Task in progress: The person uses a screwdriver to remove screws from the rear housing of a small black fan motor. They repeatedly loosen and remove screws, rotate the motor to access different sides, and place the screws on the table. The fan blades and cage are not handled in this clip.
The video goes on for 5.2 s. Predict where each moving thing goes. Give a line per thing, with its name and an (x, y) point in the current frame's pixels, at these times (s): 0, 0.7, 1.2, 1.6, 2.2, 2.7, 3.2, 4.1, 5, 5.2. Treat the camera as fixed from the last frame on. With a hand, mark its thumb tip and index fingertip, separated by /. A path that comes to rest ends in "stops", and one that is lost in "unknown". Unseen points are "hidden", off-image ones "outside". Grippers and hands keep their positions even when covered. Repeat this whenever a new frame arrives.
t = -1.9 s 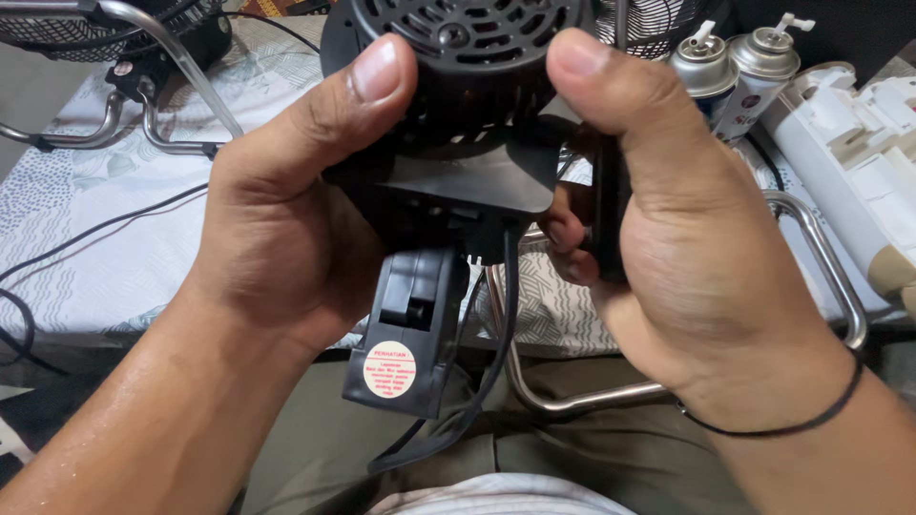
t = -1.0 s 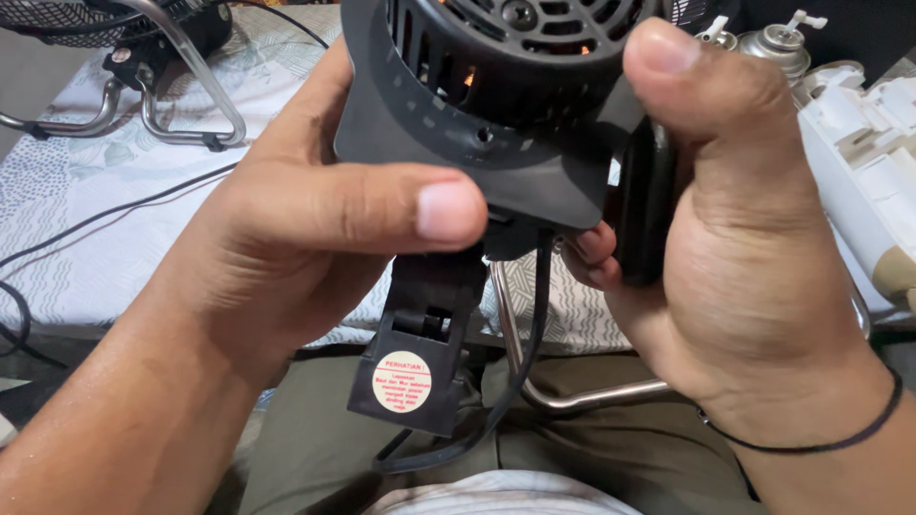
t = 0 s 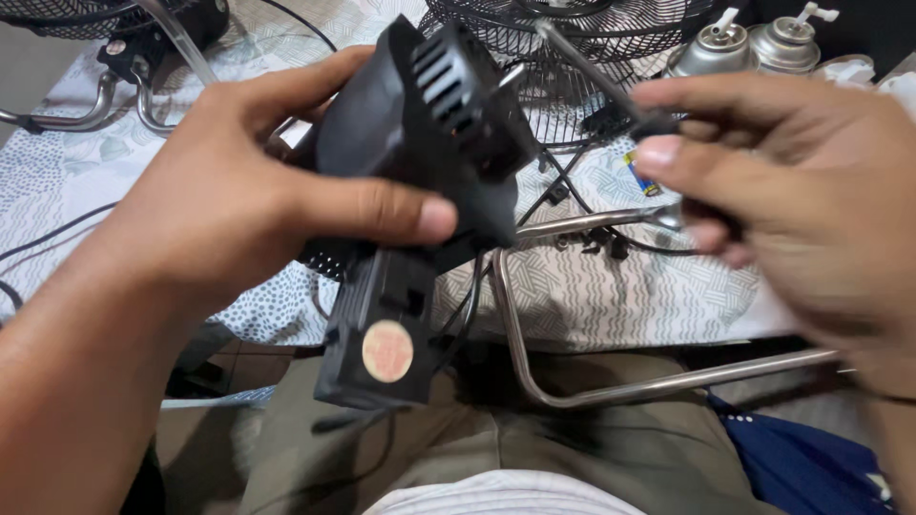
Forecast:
black fan motor with housing: (415, 164) (381, 187) (381, 186) (381, 184) (380, 185) (380, 185) (378, 189) (391, 185) (406, 177) (408, 175)
black-handled screwdriver: (651, 129) (538, 263) (535, 267) (535, 269) (535, 271) (534, 272) (531, 274) (520, 277) (522, 283) (511, 283)
left hand: (432, 228)/(416, 80) (371, 272)/(392, 118) (371, 275)/(393, 117) (372, 272)/(396, 117) (370, 274)/(395, 114) (369, 274)/(395, 117) (363, 274)/(399, 117) (392, 272)/(395, 120) (412, 248)/(391, 111) (422, 241)/(395, 102)
right hand: (644, 148)/(638, 99) (548, 265)/(531, 258) (550, 270)/(529, 267) (552, 267)/(531, 268) (554, 265)/(542, 293) (553, 265)/(541, 290) (538, 263)/(531, 304) (539, 276)/(480, 267) (541, 266)/(484, 260) (520, 287)/(488, 250)

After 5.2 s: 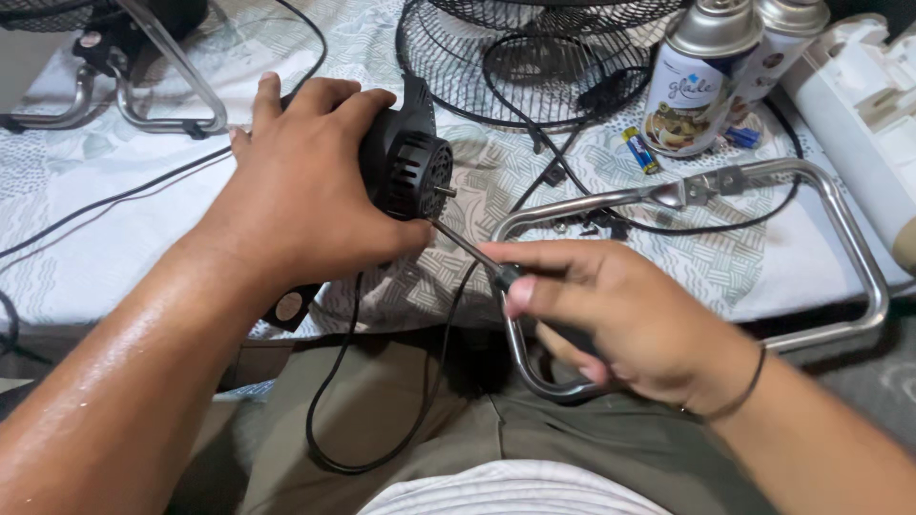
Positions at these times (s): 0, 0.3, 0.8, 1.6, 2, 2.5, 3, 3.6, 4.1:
black-handled screwdriver: (508, 279) (513, 270) (504, 280) (507, 282) (513, 265) (498, 281) (504, 277) (509, 270) (513, 254)
left hand: (415, 238)/(380, 92) (415, 230)/(381, 86) (407, 238)/(378, 97) (401, 254)/(386, 86) (402, 255)/(380, 89) (403, 244)/(377, 95) (402, 242)/(375, 96) (407, 240)/(376, 92) (403, 250)/(376, 92)
right hand: (518, 283)/(483, 245) (504, 271)/(498, 303) (499, 263)/(490, 220) (530, 278)/(471, 259) (513, 297)/(498, 232) (501, 313)/(472, 264) (480, 283)/(479, 242) (506, 283)/(503, 271) (511, 275)/(499, 244)

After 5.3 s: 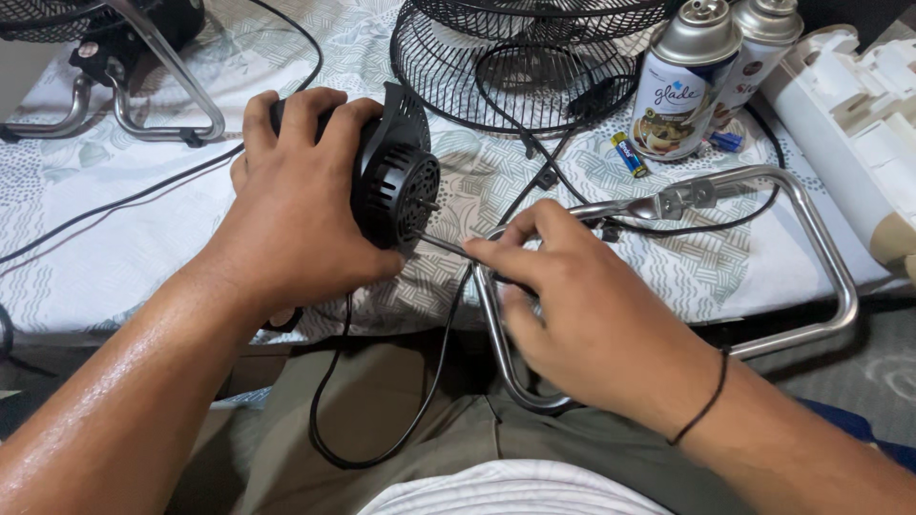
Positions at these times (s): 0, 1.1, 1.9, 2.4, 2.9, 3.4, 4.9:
black fan motor with housing: (386, 182) (367, 145) (377, 160) (373, 156) (373, 168) stops
black-handled screwdriver: (497, 267) (452, 153) (460, 174) (464, 168) (441, 181) (442, 171) (461, 181)
left hand: (386, 260)/(369, 105) (407, 197)/(366, 107) (419, 211)/(371, 118) (422, 224)/(375, 114) (408, 290)/(367, 105) (410, 282)/(354, 135) (428, 284)/(358, 143)
right hand: (506, 300)/(471, 258) (384, 143)/(416, 130) (386, 175)/(423, 170) (386, 177)/(421, 167) (395, 189)/(391, 168) (388, 176)/(398, 167) (393, 175)/(438, 192)

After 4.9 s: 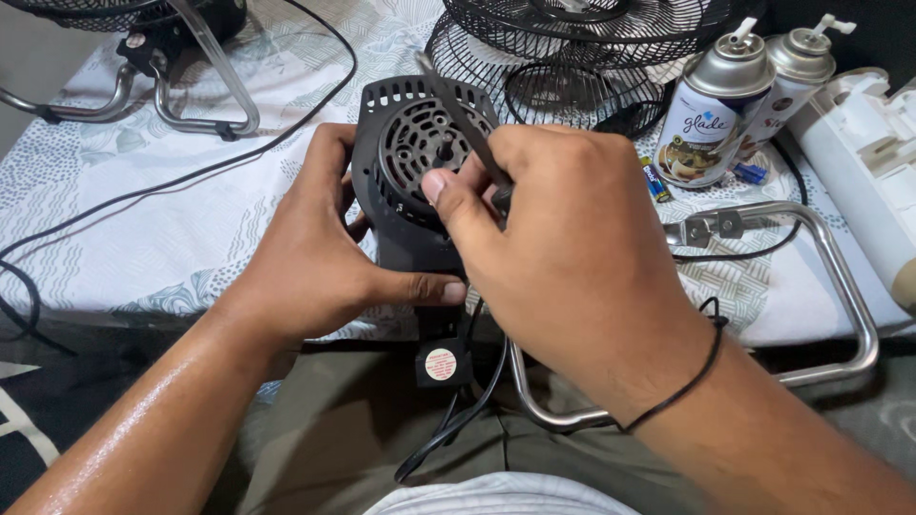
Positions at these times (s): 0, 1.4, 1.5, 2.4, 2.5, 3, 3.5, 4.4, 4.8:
black fan motor with housing: (415, 175) (431, 184) (432, 186) (434, 177) (432, 177) (422, 182) (365, 150) (405, 176) (409, 174)
black-handled screwdriver: (504, 193) (574, 208) (545, 225) (549, 233) (552, 232) (538, 223) (533, 189) (564, 208) (569, 214)
left hand: (463, 292)/(399, 148) (457, 290)/(396, 135) (450, 293)/(405, 131) (450, 275)/(399, 121) (451, 301)/(406, 125) (467, 298)/(399, 141) (400, 246)/(350, 103) (431, 282)/(388, 91) (432, 283)/(388, 92)
right hand: (438, 184)/(479, 201) (508, 153)/(512, 174) (482, 157)/(499, 211) (462, 272)/(486, 149) (479, 274)/(481, 153) (465, 272)/(478, 152) (527, 223)/(516, 180) (547, 220)/(539, 191) (552, 229)/(552, 209)

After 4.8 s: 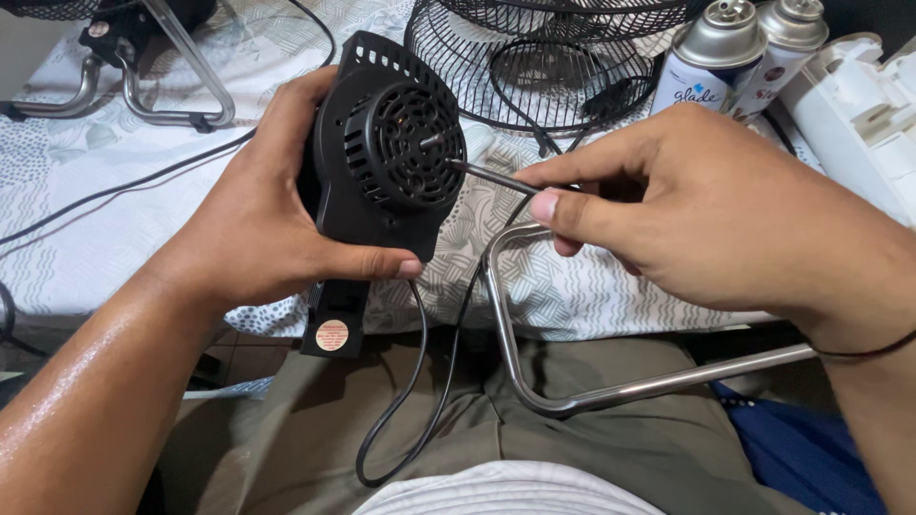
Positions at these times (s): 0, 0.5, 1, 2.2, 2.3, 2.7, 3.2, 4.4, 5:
black fan motor with housing: (384, 160) (407, 184) (431, 200) (420, 185) (421, 180) (392, 151) (361, 132) (372, 139) (388, 147)
black-handled screwdriver: (551, 197) (598, 223) (604, 246) (598, 232) (610, 214) (585, 123) (512, 49) (585, 64) (731, 204)
left hand: (411, 272)/(358, 74) (409, 283)/(403, 92) (414, 288)/(437, 113) (408, 283)/(417, 90) (413, 281)/(415, 87) (404, 261)/(380, 73) (376, 239)/(337, 61) (388, 249)/(350, 68) (409, 250)/(374, 93)
right hand: (533, 214)/(535, 194) (608, 228)/(545, 209) (594, 283)/(566, 247) (616, 241)/(600, 174) (625, 215)/(611, 148) (600, 119)/(666, 46) (603, 11)/(596, 7) (701, 8)/outside outside

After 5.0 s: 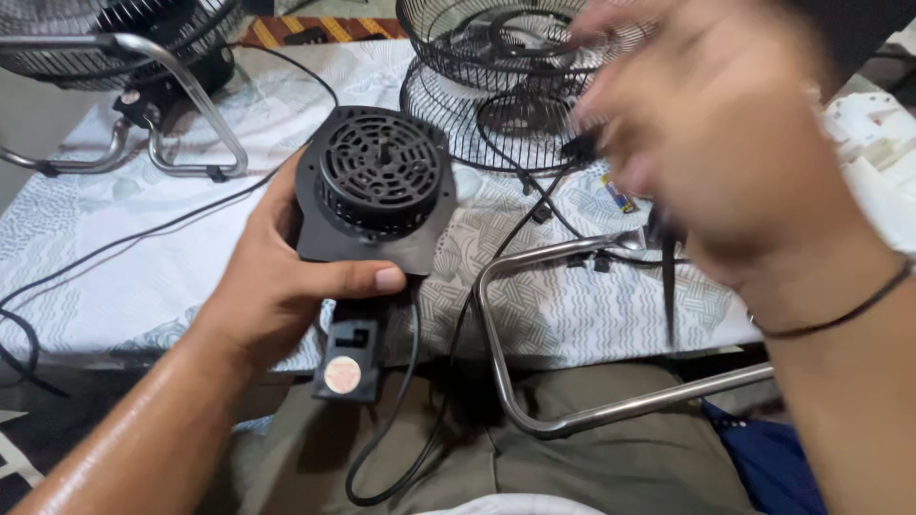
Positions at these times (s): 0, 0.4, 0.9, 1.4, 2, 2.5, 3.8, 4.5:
black fan motor with housing: (375, 193) (418, 231) (414, 229) (413, 232) (413, 236) (420, 241) (418, 234) (428, 237)
black-handled screwdriver: (666, 236) (523, 247) (513, 251) (510, 255) (531, 200) (503, 220) (585, 127) (580, 134)
left hand: (395, 283)/(363, 146) (409, 346)/(391, 169) (402, 334)/(382, 184) (401, 331)/(384, 189) (413, 353)/(394, 185) (441, 350)/(404, 197) (442, 343)/(401, 194) (457, 349)/(408, 192)
right hand: (576, 57)/(562, 5) (462, 348)/(482, 164) (430, 335)/(466, 155) (426, 330)/(463, 167) (427, 315)/(444, 154) (409, 302)/(431, 174) (729, 144)/(652, 58) (696, 118)/(608, 50)

